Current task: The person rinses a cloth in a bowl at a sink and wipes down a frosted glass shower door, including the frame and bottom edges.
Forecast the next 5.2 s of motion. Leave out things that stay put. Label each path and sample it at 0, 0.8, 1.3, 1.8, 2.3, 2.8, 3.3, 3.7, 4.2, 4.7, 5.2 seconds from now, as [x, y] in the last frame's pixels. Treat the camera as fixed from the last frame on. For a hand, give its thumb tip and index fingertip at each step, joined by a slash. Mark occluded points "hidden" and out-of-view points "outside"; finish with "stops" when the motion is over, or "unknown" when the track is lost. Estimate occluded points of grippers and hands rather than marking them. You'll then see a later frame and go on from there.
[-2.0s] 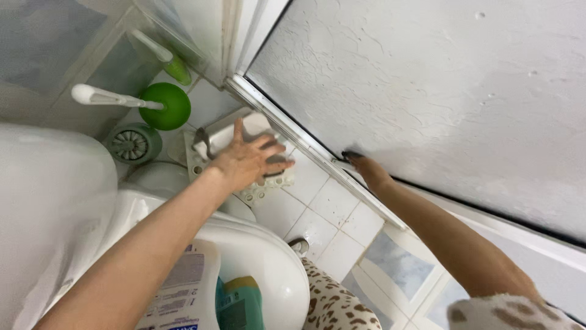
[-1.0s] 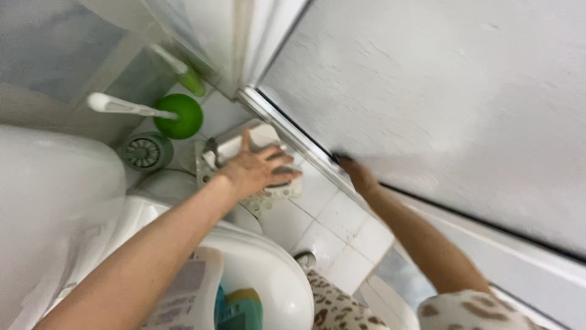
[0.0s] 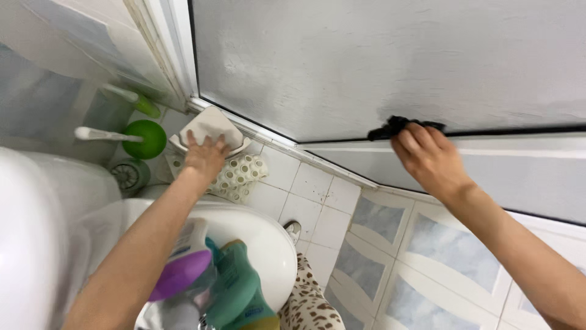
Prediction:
black cloth: [403, 128] [293, 167] [293, 167] [293, 167] [283, 132] [324, 208] outside hidden hidden outside outside
left hand: [210, 171]/[231, 145] [334, 277]/[331, 257] [337, 251]/[338, 245] [337, 230]/[337, 224] [341, 227]/[340, 221] [334, 260]/[328, 243] outside unknown
right hand: [409, 148]/[395, 135] [322, 209]/[313, 203] [336, 206]/[335, 202] [298, 148]/[296, 138] [290, 136]/[291, 135] [348, 201]/[345, 202] outside outside outside outside outside

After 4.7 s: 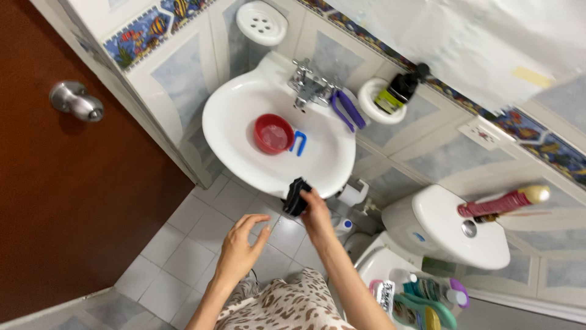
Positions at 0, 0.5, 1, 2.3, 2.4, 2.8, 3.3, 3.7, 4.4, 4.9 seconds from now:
black cloth: [296, 197] [259, 109] [247, 123] [255, 113] [255, 114] [256, 115] [285, 105] [376, 181] [419, 306] outside
left hand: [269, 230]/[267, 220] [238, 130]/[239, 130] [238, 113]/[234, 109] [241, 106]/[240, 107] [242, 106]/[241, 107] [254, 109]/[249, 108] [290, 100]/[290, 99] [399, 172]/[403, 171] [435, 316]/[440, 314] outside
right hand: [302, 192]/[299, 189] [265, 119]/[263, 110] [252, 130]/[247, 116] [254, 105]/[254, 114] [257, 106]/[254, 115] [268, 121]/[259, 114] [297, 119]/[293, 121] [362, 198]/[353, 193] [415, 323]/[412, 307] outside/[453, 329]

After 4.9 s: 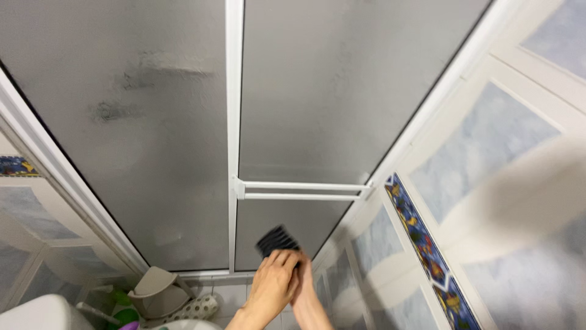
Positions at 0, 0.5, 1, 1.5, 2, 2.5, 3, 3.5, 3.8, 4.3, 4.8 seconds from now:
black cloth: [278, 244] [259, 130] [255, 147] [237, 1] [398, 1] [372, 22] [245, 88] [362, 114] [244, 104] [247, 94] [249, 165]
left hand: [292, 276]/[297, 261] [257, 177]/[257, 170] [261, 173]/[250, 158] [269, 70]/[250, 31] [383, 79]/[390, 36] [356, 103]/[360, 62] [280, 132]/[256, 107] [274, 197]/[278, 187] [277, 208]/[285, 201] [282, 209]/[290, 200] [280, 218]/[287, 203]
right hand: [300, 250]/[285, 250] [257, 148]/[251, 134] [259, 162]/[237, 148] [229, 33]/outside [363, 46]/[381, 21] [339, 44]/[368, 18] [239, 107]/[227, 84] [335, 118]/[362, 105] [229, 134]/[232, 108] [239, 124]/[224, 109] [256, 176]/[237, 169]

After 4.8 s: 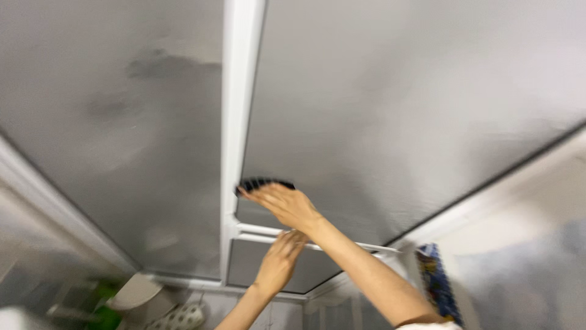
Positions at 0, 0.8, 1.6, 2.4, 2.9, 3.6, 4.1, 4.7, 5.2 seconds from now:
black cloth: [264, 187] [423, 133] [544, 137] [428, 218] [441, 194] [413, 227] [316, 185] [353, 146] [336, 152]
left hand: [294, 256]/[305, 240] [296, 266]/[309, 243] [288, 265]/[301, 244] [306, 263]/[321, 239] [298, 264]/[312, 238] [299, 256]/[301, 228] [297, 262]/[303, 239] [308, 263]/[318, 237] [292, 244]/[280, 228]
right hand: [271, 202]/[248, 192] [394, 149]/[407, 130] [485, 161]/[531, 152] [410, 212]/[432, 214] [432, 195]/[460, 193] [411, 224]/[422, 226] [316, 194]/[313, 193] [341, 165]/[345, 157] [325, 171]/[326, 165]

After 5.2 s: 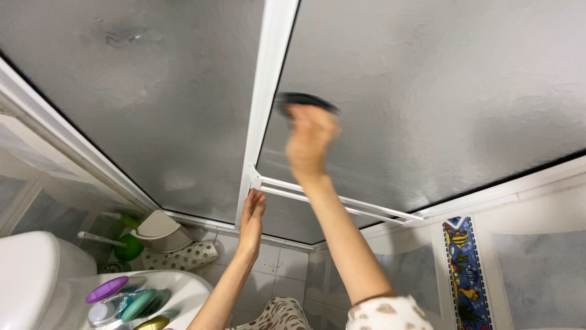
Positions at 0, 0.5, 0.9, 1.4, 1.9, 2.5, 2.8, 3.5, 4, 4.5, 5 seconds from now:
black cloth: [307, 104] [304, 174] [416, 205] [328, 178] [260, 175] [352, 197] [402, 209] [365, 211] [277, 187] [256, 158] [271, 154]
left hand: [262, 205]/[251, 189] [261, 208]/[251, 190] [258, 206]/[246, 191] [263, 209]/[249, 184] [262, 210]/[253, 185] [279, 216]/[259, 193] [289, 219]/[270, 200] [266, 215]/[262, 188] [263, 214]/[258, 181] [258, 219]/[261, 203] [258, 229]/[262, 220]
right hand: [294, 126]/[294, 119] [305, 188]/[299, 177] [411, 205]/[420, 199] [323, 181]/[328, 175] [270, 194]/[267, 173] [361, 211]/[359, 190] [409, 218]/[406, 201] [368, 230]/[369, 207] [283, 203]/[280, 182] [268, 173]/[262, 164] [273, 164]/[273, 165]

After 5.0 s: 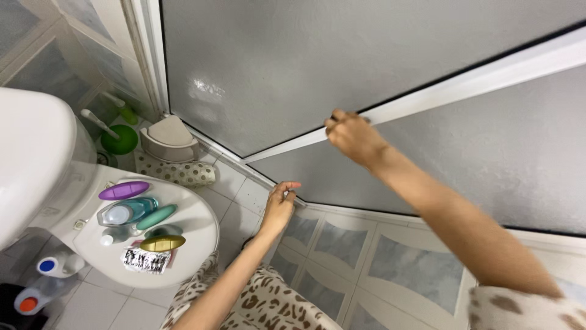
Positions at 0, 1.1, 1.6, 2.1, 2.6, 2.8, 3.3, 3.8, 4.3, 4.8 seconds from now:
black cloth: [346, 122] [356, 122] [373, 134] [463, 219] [433, 253] [458, 253] [457, 255] [402, 246] [451, 232] [456, 228]
frosted sliding shower door with towel bar: [485, 160] [485, 160] [485, 160] [485, 160] [485, 160] [485, 160] [485, 160] [440, 204] [427, 188] [423, 183]
left hand: [293, 194]/[299, 186] [301, 192]/[307, 188] [301, 194]/[307, 193] [377, 220]/[379, 218] [424, 235]/[419, 227] [424, 225]/[411, 217] [432, 230]/[424, 233] [420, 220]/[415, 226] [413, 209]/[406, 216] [409, 206]/[401, 210]
right hand: [345, 134]/[342, 135] [346, 144]/[343, 136] [365, 145]/[364, 123] [446, 229]/[466, 209] [434, 254]/[452, 249] [454, 257]/[469, 260] [453, 253]/[469, 257] [408, 245]/[416, 245] [448, 230]/[461, 231] [455, 225]/[467, 227]

